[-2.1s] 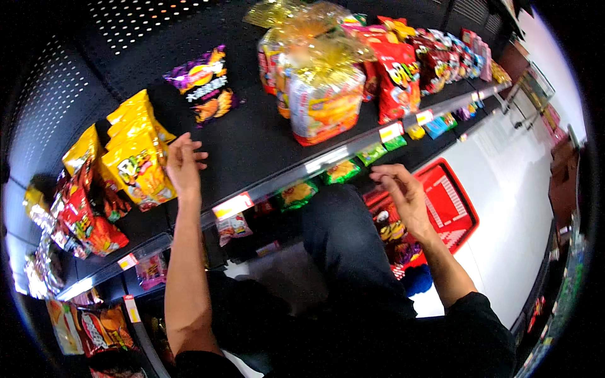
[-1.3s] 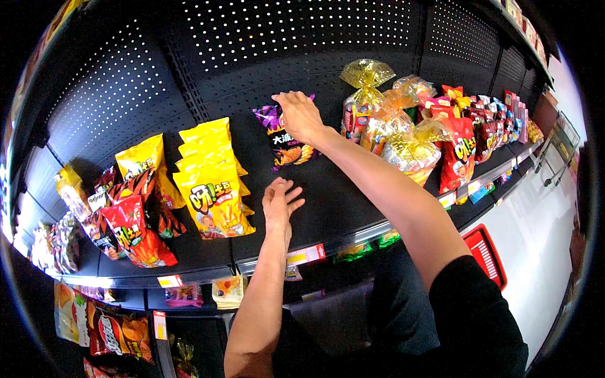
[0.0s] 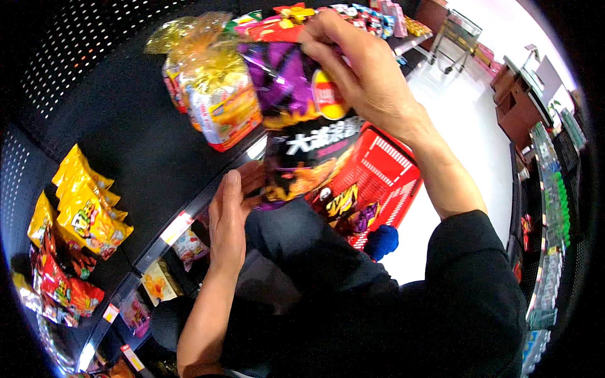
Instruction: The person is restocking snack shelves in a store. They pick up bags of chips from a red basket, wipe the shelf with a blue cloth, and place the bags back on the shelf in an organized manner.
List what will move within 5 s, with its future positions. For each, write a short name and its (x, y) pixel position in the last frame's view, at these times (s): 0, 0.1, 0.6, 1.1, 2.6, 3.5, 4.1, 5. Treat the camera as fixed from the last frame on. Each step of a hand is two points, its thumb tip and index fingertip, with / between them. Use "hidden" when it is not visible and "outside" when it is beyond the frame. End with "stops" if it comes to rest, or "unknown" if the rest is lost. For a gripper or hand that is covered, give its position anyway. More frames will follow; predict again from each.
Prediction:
purple and black chip bag: (302, 123) (348, 128) (370, 157) (351, 172) hidden hidden hidden hidden
blue cloth: (381, 242) (381, 242) (381, 242) (381, 242) (285, 133) (156, 262) (124, 206) (130, 177)
left hand: (223, 175)/(247, 164) (228, 176)/(250, 167) (207, 203)/(223, 204) (194, 205)/(208, 205) (160, 224)/(172, 222) (240, 276)/(237, 276) (247, 276)/(246, 276) (245, 269)/(243, 262)
right hand: (312, 49)/(313, 42) (357, 73)/(362, 70) (380, 146)/(379, 143) (377, 175)/(379, 165) (287, 134)/(295, 119) (162, 263)/(152, 249) (156, 211)/(131, 204) (140, 175)/(132, 173)

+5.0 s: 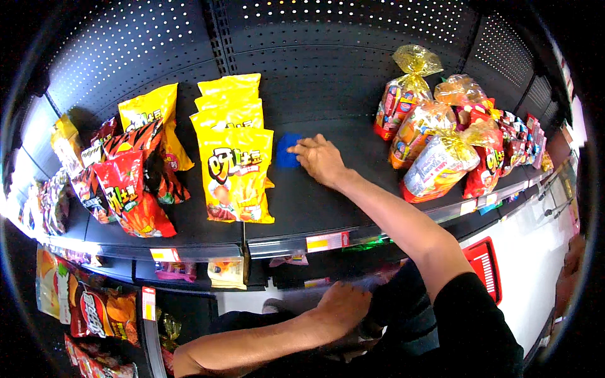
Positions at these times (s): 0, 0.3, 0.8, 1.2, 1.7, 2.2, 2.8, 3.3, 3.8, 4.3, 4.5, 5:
blue cloth: (290, 151) (301, 128) (336, 146) (335, 202) (328, 127) (351, 163) (360, 200) stops
yellow chip bag: (236, 175) (236, 175) (236, 175) (236, 175) (236, 175) (236, 175) (236, 175) (232, 165) (230, 165) (233, 160) (228, 161) (226, 162)
left hand: (358, 311)/(357, 304) (354, 308)/(354, 301) (348, 298)/(347, 290) (353, 305)/(347, 303) (353, 309)/(352, 298) (354, 291)/(349, 284) (208, 197)/(191, 184) (219, 196)/(211, 186) (218, 190)/(210, 186) (220, 184)/(213, 181) (219, 188)/(210, 186) (220, 191)/(203, 182)
right hand: (301, 158)/(293, 148) (319, 133)/(307, 123) (353, 161)/(346, 147) (352, 214)/(344, 199) (340, 133)/(335, 122) (368, 177)/(360, 159) (286, 219)/(292, 185) (260, 206)/(266, 175) (259, 200)/(266, 163) (260, 196)/(267, 161) (260, 196)/(267, 162) (258, 197)/(266, 167)

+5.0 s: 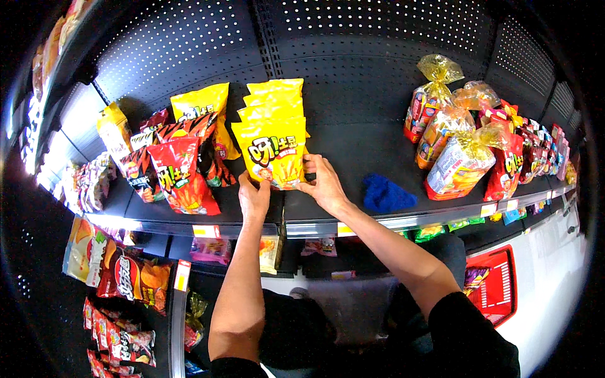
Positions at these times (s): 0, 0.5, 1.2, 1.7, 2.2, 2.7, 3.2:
blue cloth: (387, 194) (387, 194) (379, 191) (356, 143) (364, 130) (384, 153) outside
left hand: (265, 179)/(250, 170) (263, 183)/(246, 170) (332, 193)/(340, 180) (406, 296)/(415, 281) (401, 310)/(408, 298) (403, 306)/(410, 297) (407, 315)/(410, 310)
right hand: (299, 185)/(307, 160) (303, 189)/(310, 163) (379, 208)/(371, 192) (348, 149)/(336, 139) (364, 135)/(361, 124) (379, 136)/(379, 132) outside

